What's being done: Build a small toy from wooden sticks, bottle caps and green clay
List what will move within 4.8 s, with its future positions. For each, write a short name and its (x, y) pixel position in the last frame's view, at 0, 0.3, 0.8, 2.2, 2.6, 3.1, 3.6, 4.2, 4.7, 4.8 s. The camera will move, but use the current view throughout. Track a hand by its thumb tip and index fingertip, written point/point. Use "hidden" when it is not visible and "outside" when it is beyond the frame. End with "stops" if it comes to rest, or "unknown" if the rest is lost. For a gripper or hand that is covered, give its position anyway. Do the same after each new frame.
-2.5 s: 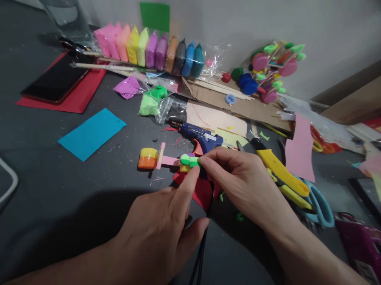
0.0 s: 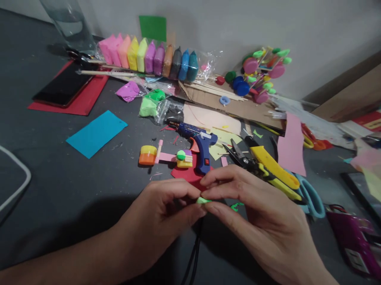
left hand: (208, 207)/(205, 220) (211, 207)/(205, 222) (208, 210)/(203, 226) (203, 204)/(198, 223) (209, 206)/(207, 214) (209, 207)/(197, 224) (207, 204)/(204, 222) (206, 205)/(190, 226) (209, 205)/(201, 220) (208, 203)/(199, 222)
right hand: (208, 204)/(205, 202) (207, 203)/(205, 203) (203, 202)/(204, 210) (204, 197)/(204, 204) (204, 192)/(207, 202) (200, 198)/(202, 206) (203, 195)/(202, 202) (204, 192)/(202, 200) (202, 192)/(207, 205) (202, 193)/(206, 204)

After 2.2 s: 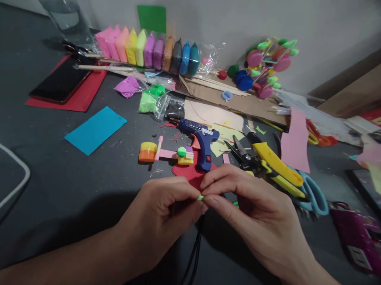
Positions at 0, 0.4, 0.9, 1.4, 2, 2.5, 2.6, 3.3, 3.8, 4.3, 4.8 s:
flat green clay piece: (201, 198) (201, 195) (201, 199) (203, 196) (203, 195) (202, 192) stops
left hand: (204, 201)/(198, 220) (210, 204)/(208, 212) (209, 204)/(197, 222) (208, 202)/(205, 220) (206, 202)/(191, 224) (210, 203)/(202, 218) (209, 201)/(200, 219) (206, 189)/(195, 217) (203, 183)/(202, 194) (204, 185)/(199, 195) (208, 190)/(206, 194)
right hand: (205, 195)/(205, 202) (205, 189)/(208, 199) (201, 196)/(203, 204) (204, 193)/(203, 200) (205, 189)/(202, 198) (202, 190)/(208, 203) (202, 191)/(207, 201) (204, 189)/(208, 196) (201, 189)/(206, 202) (203, 188)/(205, 198) (211, 179)/(209, 186)

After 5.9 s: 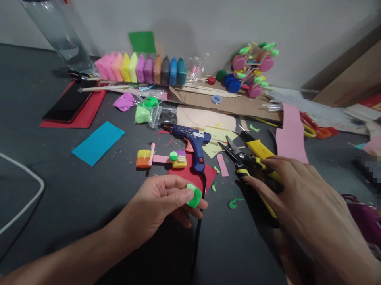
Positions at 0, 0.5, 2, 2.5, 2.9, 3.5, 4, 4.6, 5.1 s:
flat green clay piece: (194, 196) (191, 195) (191, 197) (198, 201) (200, 198) (187, 184) (182, 180) stops
yellow utility knife: (260, 150) (260, 150) (260, 150) (268, 151) (272, 149) (229, 195) (225, 202) stops
left hand: (199, 188)/(198, 197) (200, 189)/(196, 195) (207, 193)/(194, 197) (215, 197)/(203, 200) (211, 193)/(206, 198) (198, 189)/(199, 191) (193, 180)/(194, 182) (191, 180)/(193, 180) (193, 183)/(196, 184)
right hand: (250, 176)/(259, 162) (255, 161)/(254, 161) (244, 186)/(238, 191) (277, 153)/(276, 152) (269, 151)/(270, 154) (233, 212)/(224, 184) (228, 215)/(217, 192) (226, 214)/(215, 193) (227, 212)/(215, 194)

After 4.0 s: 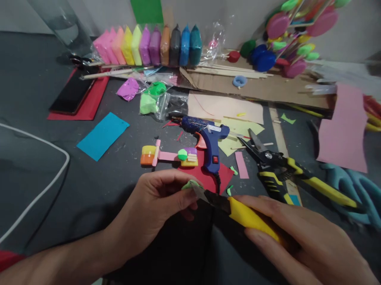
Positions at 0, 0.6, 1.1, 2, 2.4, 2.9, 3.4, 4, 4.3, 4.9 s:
flat green clay piece: (191, 186) (191, 186) (193, 187) (204, 195) (226, 223) (223, 221) (221, 215) (229, 218) (232, 226) (232, 227)
yellow utility knife: (244, 215) (244, 216) (244, 214) (268, 216) (268, 216) (283, 206) (273, 192) (264, 220) (273, 222) (274, 219)
left hand: (204, 188)/(206, 190) (202, 188)/(206, 189) (205, 193)/(208, 194) (213, 199)/(213, 202) (234, 228)/(231, 222) (234, 227)/(227, 227) (228, 219)/(226, 214) (238, 223)/(233, 217) (240, 224)/(238, 227) (236, 222)/(239, 228)
right hand: (247, 230)/(234, 200) (245, 229)/(232, 201) (246, 227)/(231, 203) (244, 220)/(247, 203) (238, 221)/(241, 216) (243, 214)/(250, 213) (259, 197)/(258, 192) (237, 220)/(245, 236) (239, 221)/(243, 232) (238, 220)/(241, 230)

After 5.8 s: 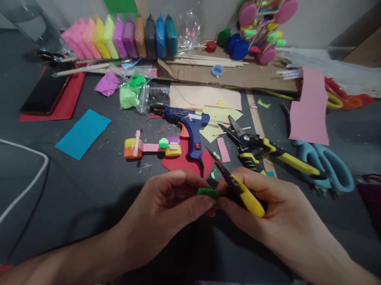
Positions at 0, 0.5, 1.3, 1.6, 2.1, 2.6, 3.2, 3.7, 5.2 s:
flat green clay piece: (208, 193) (181, 166) (176, 163) (176, 163) (177, 162) (182, 166) (207, 195) (204, 195) (179, 172)
yellow utility knife: (243, 192) (238, 194) (219, 192) (219, 191) (219, 190) (236, 185) (244, 192) (254, 180) (229, 193)
left hand: (218, 194)/(220, 190) (188, 163)/(194, 170) (181, 160)/(195, 157) (183, 162)/(196, 159) (183, 163)/(193, 158) (190, 167)/(198, 165) (215, 198)/(217, 198) (213, 195)/(210, 194) (193, 171)/(189, 173)
right hand: (219, 194)/(216, 204) (225, 202)/(220, 196) (212, 200)/(215, 206) (212, 199)/(218, 207) (210, 195)/(213, 201) (219, 188)/(219, 185) (216, 196)/(221, 205) (219, 192)/(224, 201) (219, 199)/(229, 210)

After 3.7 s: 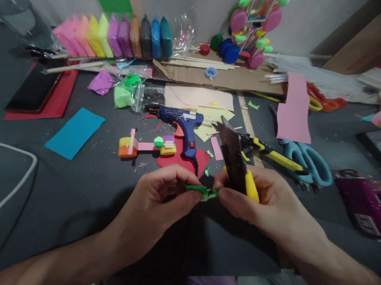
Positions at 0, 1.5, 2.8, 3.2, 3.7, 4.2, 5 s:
flat green clay piece: (198, 191) (174, 168) (184, 175) (186, 179) (186, 182) (190, 185) (198, 195)
yellow utility knife: (243, 174) (221, 188) (246, 171) (239, 168) (232, 177) (213, 150) (213, 150)
left hand: (207, 190)/(203, 190) (188, 168)/(183, 169) (187, 169)/(184, 175) (194, 174)/(190, 179) (198, 180)/(193, 183) (199, 183)/(193, 175) (209, 191)/(214, 203)
right hand: (212, 187)/(216, 196) (212, 194)/(222, 205) (231, 174)/(246, 182) (233, 172)/(252, 186) (225, 174)/(231, 170) (205, 207)/(187, 176) (203, 204)/(194, 182)

